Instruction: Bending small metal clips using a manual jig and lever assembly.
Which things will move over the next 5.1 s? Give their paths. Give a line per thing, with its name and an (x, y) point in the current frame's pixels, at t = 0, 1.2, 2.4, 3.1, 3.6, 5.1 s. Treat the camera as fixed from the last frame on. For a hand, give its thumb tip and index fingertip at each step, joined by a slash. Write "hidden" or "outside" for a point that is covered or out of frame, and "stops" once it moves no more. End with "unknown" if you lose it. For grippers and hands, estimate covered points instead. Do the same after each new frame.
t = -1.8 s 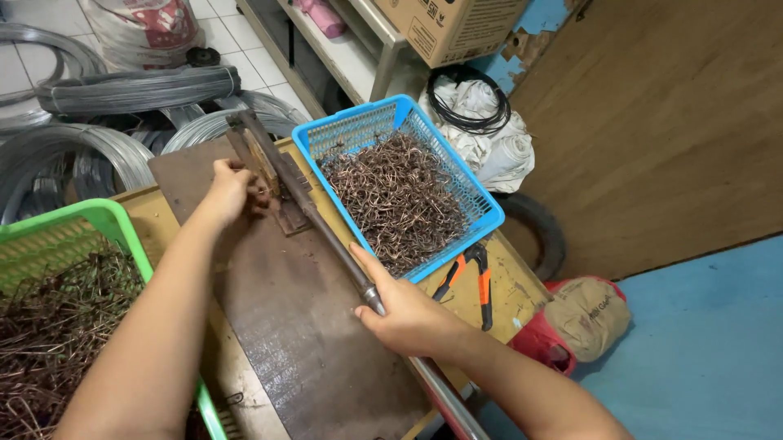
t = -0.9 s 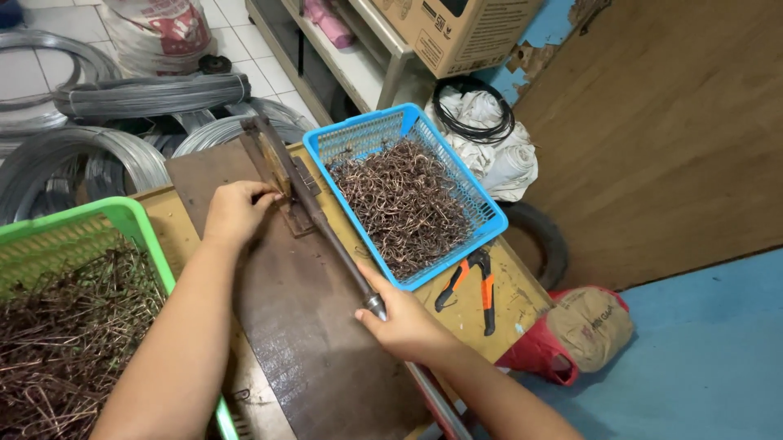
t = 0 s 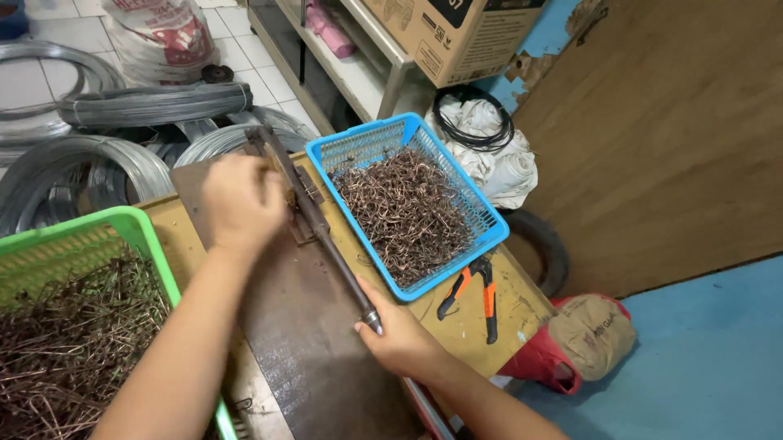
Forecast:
long metal jig lever: (371, 318) (369, 307) (370, 305) (372, 318) (381, 303) (389, 288)
left hand: (274, 176)/(267, 174) (416, 271)/(414, 225) (409, 260)/(404, 215) (278, 207)/(274, 205) stops
right hand: (358, 324)/(358, 276) (355, 330)/(363, 305) (358, 319)/(358, 297) (350, 326)/(364, 302) (361, 318)/(375, 290) (374, 300)/(367, 244)

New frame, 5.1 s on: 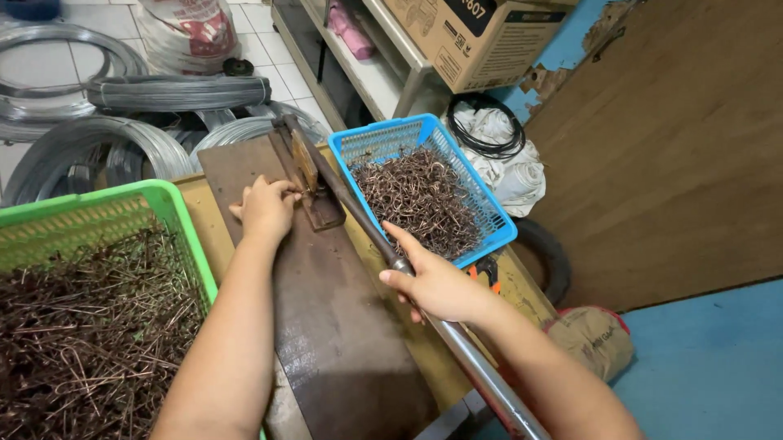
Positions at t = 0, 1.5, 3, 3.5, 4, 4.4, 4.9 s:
long metal jig lever: (403, 268) (385, 300) (387, 302) (387, 301) (388, 304) (386, 302) (397, 248)
small copper wire clip: hidden hidden hidden (101, 300) (115, 279) (193, 266) (279, 195)
left hand: (296, 196)/(296, 191) (266, 171)/(282, 152) (157, 320)/(160, 326) (71, 280)/(95, 275) (128, 292)/(143, 292) (177, 285)/(173, 271) (273, 205)/(266, 199)
right hand: (388, 277)/(384, 226) (369, 301)/(379, 264) (370, 304)/(370, 259) (370, 304)/(372, 258) (371, 306)/(372, 260) (362, 307)/(371, 258) (381, 262)/(378, 217)

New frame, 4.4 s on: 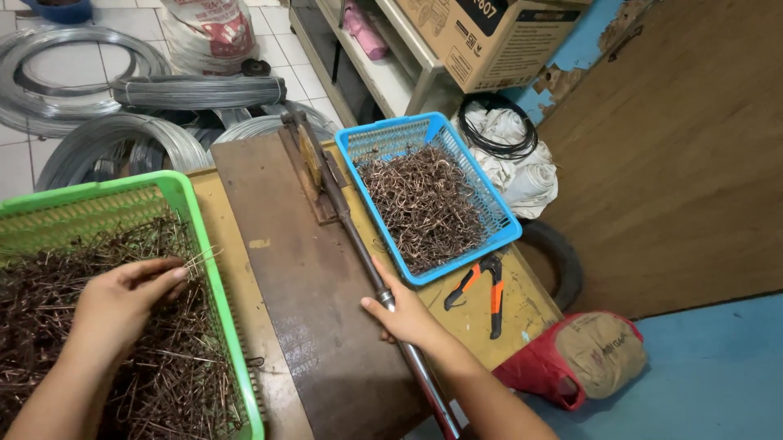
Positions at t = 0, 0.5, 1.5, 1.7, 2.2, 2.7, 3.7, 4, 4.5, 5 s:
long metal jig lever: (385, 298) (395, 243) (398, 263) (398, 266) (393, 286) (388, 294) (384, 289) stops
small copper wire clip: (201, 258) (287, 193) (306, 181) (311, 182) (319, 180) stops
left hand: (184, 275)/(182, 261) (280, 202)/(274, 196) (302, 179)/(296, 177) (303, 182)/(296, 179) (310, 184)/(303, 180) (311, 184)/(304, 179) (421, 270)/(436, 219) (424, 272)/(435, 224) (427, 269)/(435, 224) (426, 262)/(434, 217)
right hand: (362, 302)/(373, 255) (379, 257)/(378, 214) (383, 275)/(379, 227) (383, 279)/(378, 230) (376, 293)/(376, 245) (371, 298)/(372, 254) (358, 304)/(375, 273) (363, 304)/(373, 293) (379, 310)/(372, 302) (374, 304)/(377, 301)

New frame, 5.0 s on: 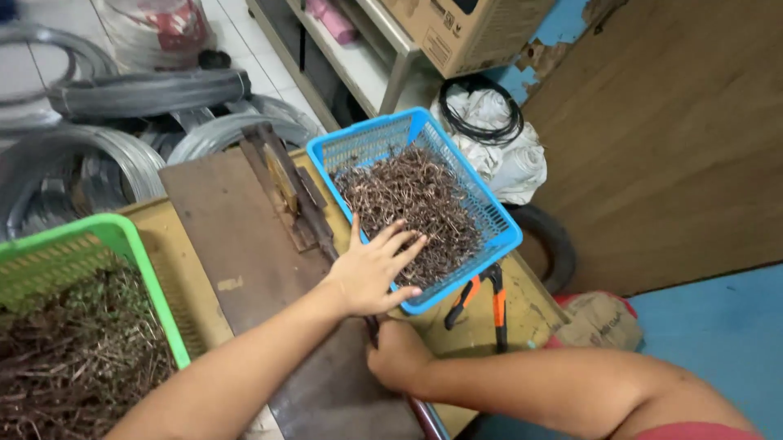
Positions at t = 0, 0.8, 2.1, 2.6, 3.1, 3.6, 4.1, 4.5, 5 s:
long metal jig lever: (371, 323) (374, 333) (387, 325) (383, 341) stops
small copper wire clip: (289, 207) (289, 207) (273, 243) (283, 224) hidden hidden hidden hidden hidden
small copper wire clip: hidden hidden hidden hidden hidden hidden hidden (98, 356) (90, 337)
left hand: (422, 292)/(426, 236) (259, 203)/(237, 190) (255, 238)/(255, 231) (263, 226)/(260, 223) (189, 238)/(208, 230) (139, 344)/(97, 310) (160, 375)/(148, 351) (96, 338)/(94, 329) (89, 340)/(87, 331)
right hand: (367, 337)/(369, 330) (359, 337)/(368, 310) (376, 341)/(380, 280) (368, 346)/(372, 294) (368, 346)/(372, 290) (365, 347)/(356, 291) stops

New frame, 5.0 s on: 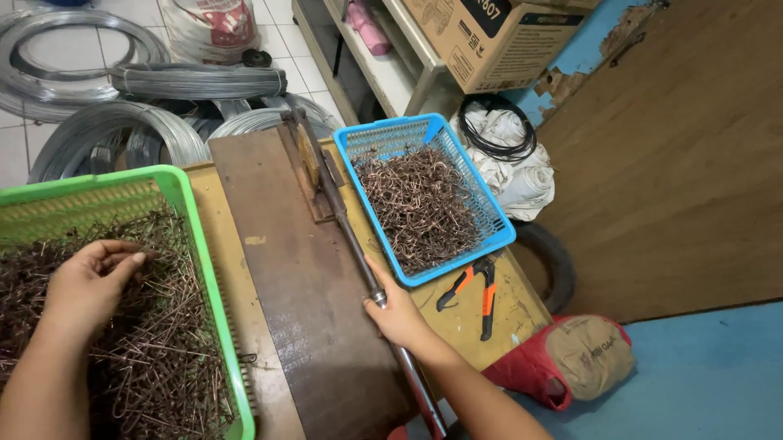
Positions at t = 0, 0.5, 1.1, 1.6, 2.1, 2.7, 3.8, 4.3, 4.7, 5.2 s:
small copper wire clip: (142, 257) (109, 254) (199, 227) (284, 192) (309, 188) (313, 187) hidden (319, 177) stops
left hand: (141, 259)/(140, 252) (95, 231)/(121, 235) (198, 229)/(202, 211) (274, 202)/(274, 196) (301, 187)/(303, 182) (303, 185)/(294, 180) (377, 212)/(371, 174) (416, 263)/(427, 221) stops
right hand: (367, 301)/(364, 253) (368, 301)/(364, 254) (364, 301)/(362, 255) (364, 305)/(363, 256) (369, 287)/(367, 240) (370, 292)/(368, 245) (364, 294)/(368, 250) (356, 308)/(371, 268) (369, 305)/(366, 285) (374, 310)/(369, 276)

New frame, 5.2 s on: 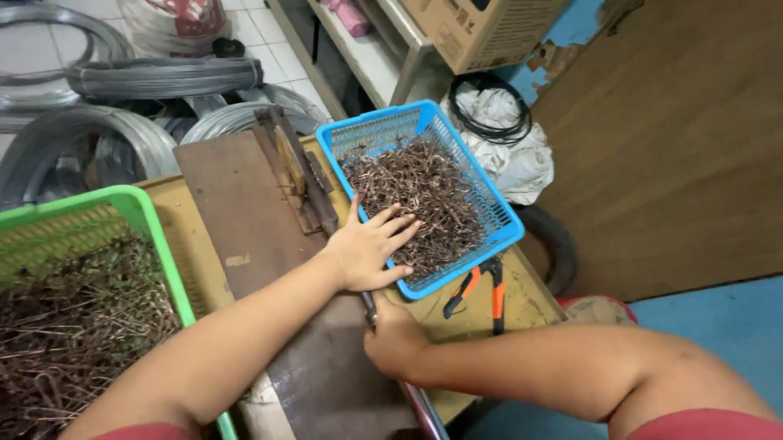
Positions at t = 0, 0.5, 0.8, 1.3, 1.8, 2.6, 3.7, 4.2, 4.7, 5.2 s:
long metal jig lever: (371, 312) (371, 308) (371, 307) (374, 317) (373, 317) (386, 293) (378, 318) stops
left hand: (414, 271)/(420, 222) (411, 262)/(419, 217) (408, 264)/(419, 219) (256, 187)/(239, 175) (279, 189)/(278, 188) (278, 192)/(280, 191) (220, 192)/(233, 177) (98, 297)/(44, 269) (140, 334)/(108, 314) (86, 355)/(94, 342)
right hand: (371, 328)/(364, 289) (371, 317)/(361, 281) (366, 313)/(364, 290) (353, 326)/(368, 266) (358, 326)/(360, 267) (374, 314)/(384, 241) (367, 326)/(373, 274) (369, 329)/(361, 270) stops

